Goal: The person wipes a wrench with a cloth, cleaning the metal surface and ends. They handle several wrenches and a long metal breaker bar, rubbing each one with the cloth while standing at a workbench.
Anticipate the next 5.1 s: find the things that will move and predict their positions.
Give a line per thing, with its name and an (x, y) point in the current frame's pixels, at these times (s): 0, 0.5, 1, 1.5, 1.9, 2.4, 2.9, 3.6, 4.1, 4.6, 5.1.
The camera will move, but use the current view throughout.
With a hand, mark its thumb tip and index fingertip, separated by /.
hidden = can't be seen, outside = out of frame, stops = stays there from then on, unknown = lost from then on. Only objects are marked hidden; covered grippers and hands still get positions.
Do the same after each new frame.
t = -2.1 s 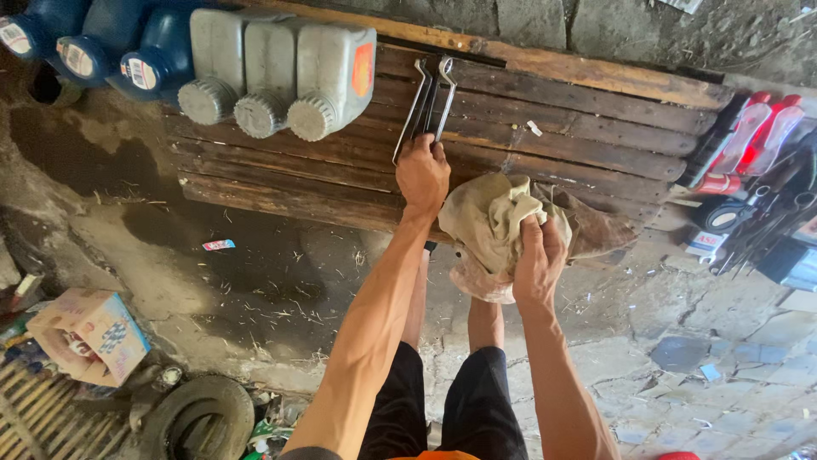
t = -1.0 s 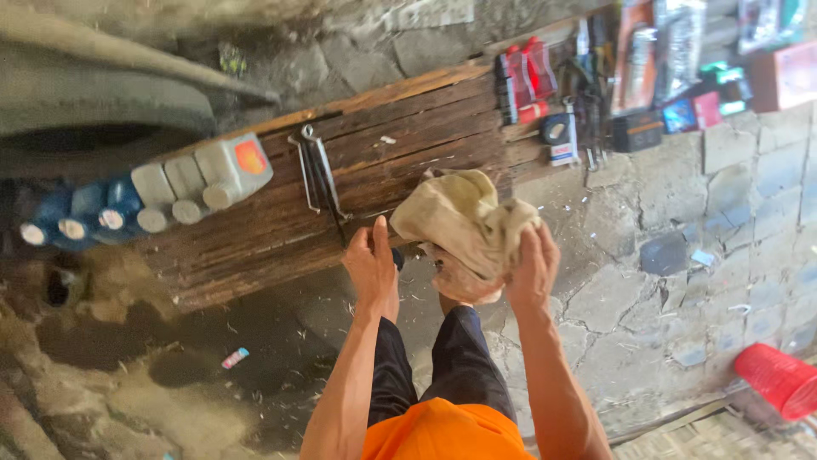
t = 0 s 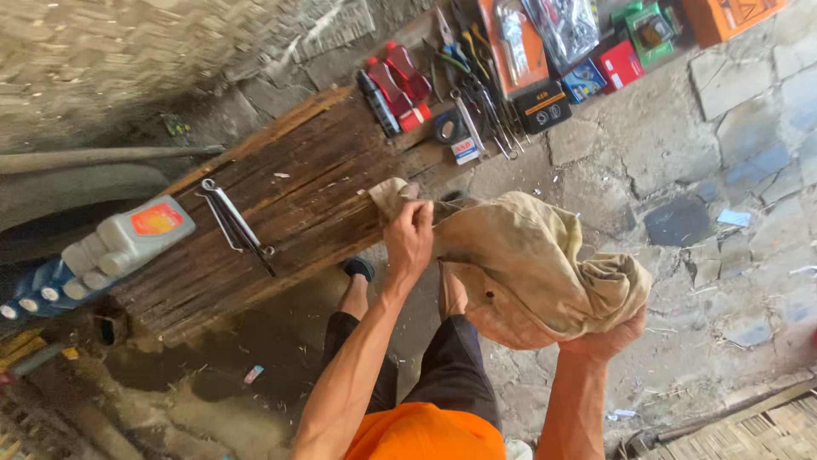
beige cloth rag: (530, 266) (536, 209) (529, 193) (526, 179) (523, 178) (522, 185) (543, 219) (516, 387) outside outside outside
large offset ring wrench: (479, 118) (479, 118) (479, 118) (468, 112) (468, 121) (465, 114) (454, 129) (357, 244) (594, 384) (604, 449) outside
left hand: (429, 205)/(427, 205) (486, 138)/(477, 139) (495, 117)/(490, 121) (493, 104)/(478, 113) (489, 116)/(480, 121) (489, 118)/(486, 116) (478, 137)/(483, 133) (365, 308)/(381, 304) outside outside outside
right hand: (644, 290)/(623, 264) (616, 219)/(593, 199) (599, 204)/(579, 187) (568, 186)/(548, 175) (566, 185)/(546, 174) (570, 190)/(550, 180) (601, 221)/(579, 207) (601, 394)/(571, 370) outside outside outside

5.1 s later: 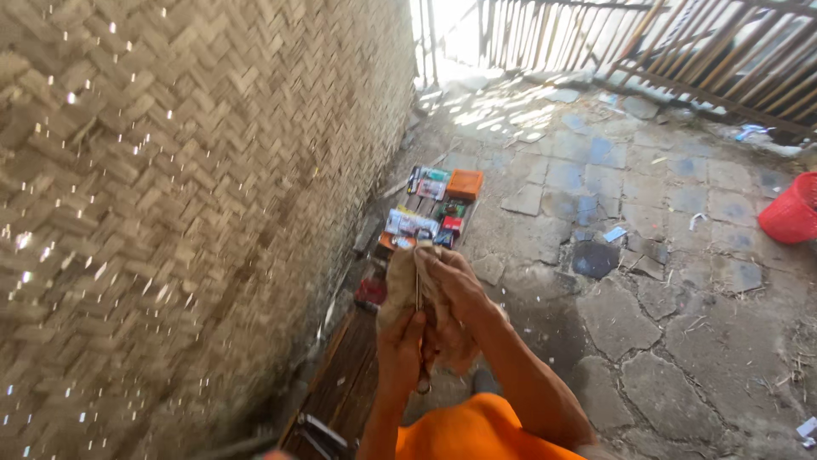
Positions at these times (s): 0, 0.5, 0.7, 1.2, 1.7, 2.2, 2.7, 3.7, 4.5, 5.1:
beige cloth rag: (415, 300) (409, 305) (407, 304) (428, 298) (427, 307) (442, 333) (422, 373) (422, 383) (430, 369) (418, 375)
large offset ring wrench: (420, 310) (426, 319) (416, 303) (434, 293) (440, 281) (412, 314) (370, 324) (363, 325) (326, 330) (321, 351)
left hand: (418, 317)/(432, 324) (424, 317)/(435, 339) (416, 307)/(430, 321) (397, 303)/(386, 288) (421, 314)/(415, 324) (398, 296)/(399, 289) (344, 306)/(349, 300) (342, 328)/(361, 309) (309, 325)/(336, 318) (314, 350)/(334, 332)
right hand: (421, 251)/(419, 261) (422, 267)/(414, 271) (411, 288)/(409, 290) (431, 260)/(422, 264) (434, 263)/(425, 262) (405, 317)/(403, 312) (409, 358)/(413, 347) (406, 364)/(405, 359) (432, 323)/(436, 335) (398, 343)/(390, 348)

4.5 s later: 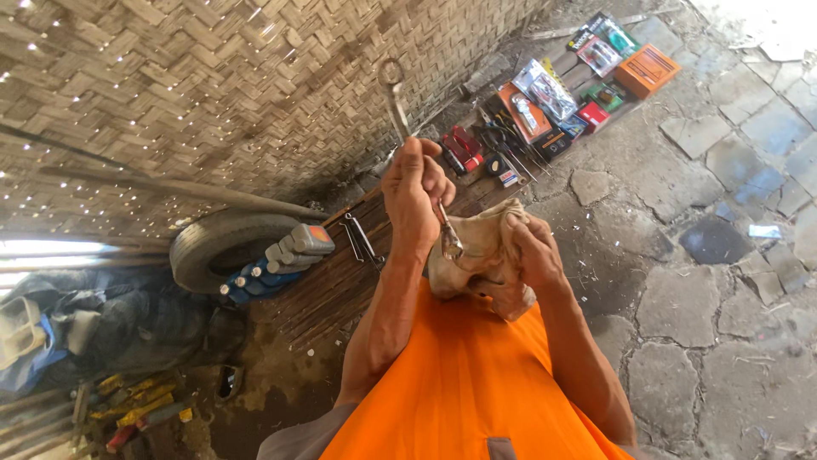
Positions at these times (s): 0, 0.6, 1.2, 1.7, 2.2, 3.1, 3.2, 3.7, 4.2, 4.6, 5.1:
beige cloth rag: (480, 256) (472, 257) (468, 266) (471, 269) (468, 280) (470, 268) (472, 265) (466, 282) (474, 272) (472, 266) (481, 249)
large offset ring wrench: (420, 160) (406, 178) (397, 179) (435, 175) (453, 160) (436, 149) (433, 152) (494, 195) (499, 200) (424, 158) (398, 164)
left hand: (407, 143)/(436, 154) (401, 173)/(428, 167) (386, 167)/(416, 165) (442, 170)/(460, 163) (443, 152)/(462, 184) (421, 140)/(448, 168) (414, 137)/(443, 163) (497, 196)/(509, 208) (500, 203)/(512, 200) (409, 156)/(451, 163) (368, 161)/(418, 150)
right hand: (511, 219)/(505, 231) (474, 217)/(462, 216) (467, 228)/(455, 224) (469, 218)/(457, 229) (464, 221)/(452, 228) (475, 217)/(464, 222) (470, 224)/(472, 232) (464, 219)/(463, 226) (467, 221)/(464, 226) (496, 201)/(475, 206) (511, 206)/(487, 201)

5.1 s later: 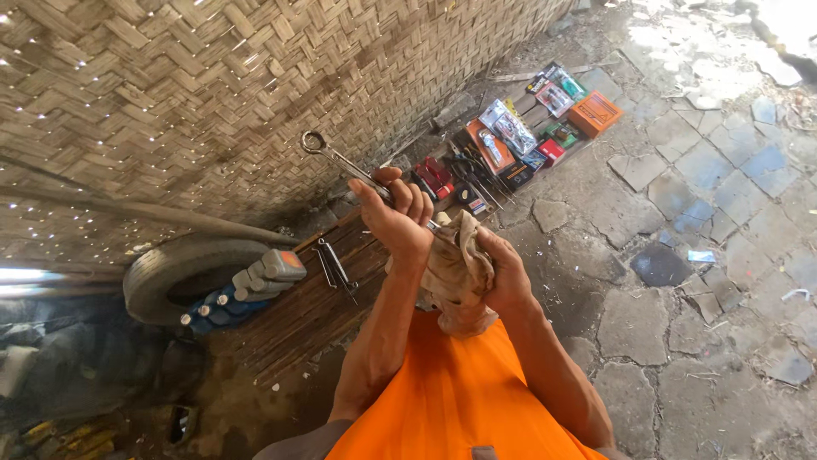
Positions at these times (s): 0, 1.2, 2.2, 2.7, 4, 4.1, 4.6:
beige cloth rag: (457, 271) (452, 277) (467, 213) (486, 218) (489, 233) (488, 237) (493, 232)
large offset ring wrench: (377, 188) (392, 189) (456, 226) (442, 237) (430, 242) (426, 242) (426, 229)
left hand: (348, 185)/(396, 175) (364, 179)/(408, 183) (459, 225)/(463, 243) (439, 226)/(452, 262) (467, 221)/(450, 248) (467, 223)/(448, 235) (424, 224)/(433, 251)
right hand: (485, 229)/(462, 225) (462, 236)/(451, 244) (490, 162)/(490, 183) (552, 161)/(516, 168) (498, 172)/(491, 190) (494, 177)/(488, 190) (542, 173)/(514, 173)

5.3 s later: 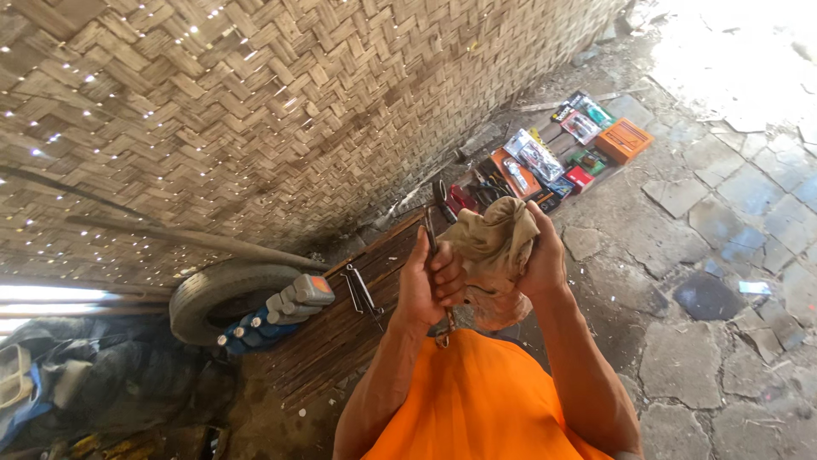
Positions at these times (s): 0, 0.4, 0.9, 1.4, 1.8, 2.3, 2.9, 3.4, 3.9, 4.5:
beige cloth rag: (493, 256) (480, 255) (475, 257) (482, 255) (469, 266) (482, 249) (479, 256) (475, 279) (487, 274) (462, 300)
large offset ring wrench: (438, 266) (436, 264) (442, 267) (439, 265) (447, 273) (448, 272) (439, 273) (423, 241) (414, 226) (402, 227)
left hand: (414, 230)/(432, 269) (417, 228)/(431, 274) (437, 236)/(441, 277) (419, 226)/(441, 265) (433, 230)/(455, 276) (436, 231)/(457, 277) (425, 230)/(450, 269) (410, 214)/(450, 208) (398, 201)/(432, 191) (373, 202)/(406, 183)
right hand: (535, 205)/(505, 207) (507, 219)/(485, 225) (481, 223)/(478, 222) (518, 207)/(480, 204) (457, 225)/(455, 209) (467, 221)/(477, 200) (479, 214)/(475, 220) (486, 231)/(475, 236) (438, 269)/(451, 266) (460, 265)/(468, 265)

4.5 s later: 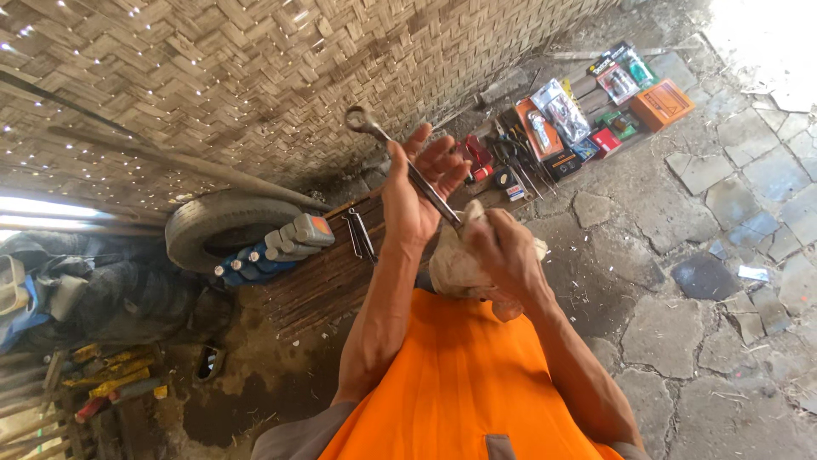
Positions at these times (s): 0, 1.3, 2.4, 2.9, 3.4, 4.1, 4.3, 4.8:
beige cloth rag: (472, 262) (498, 283) (505, 292) (491, 288) (473, 291) (503, 279) (497, 279) (470, 299)
large offset ring wrench: (417, 179) (477, 171) (453, 177) (433, 178) (493, 194) (441, 188) (439, 191) (469, 183)
left hand: (389, 147)/(427, 130) (460, 133)/(490, 147) (440, 155)/(465, 190) (413, 159)/(447, 183) (484, 187)/(488, 232) (435, 161)/(441, 177) (430, 159)/(439, 177) (459, 172)/(473, 214)
right hand: (475, 225)/(483, 227) (488, 262)/(485, 254) (459, 258)/(469, 255) (481, 252)/(482, 245) (475, 254)/(471, 255) (496, 252)/(487, 267) (490, 261)/(488, 276) (474, 248)/(467, 254)

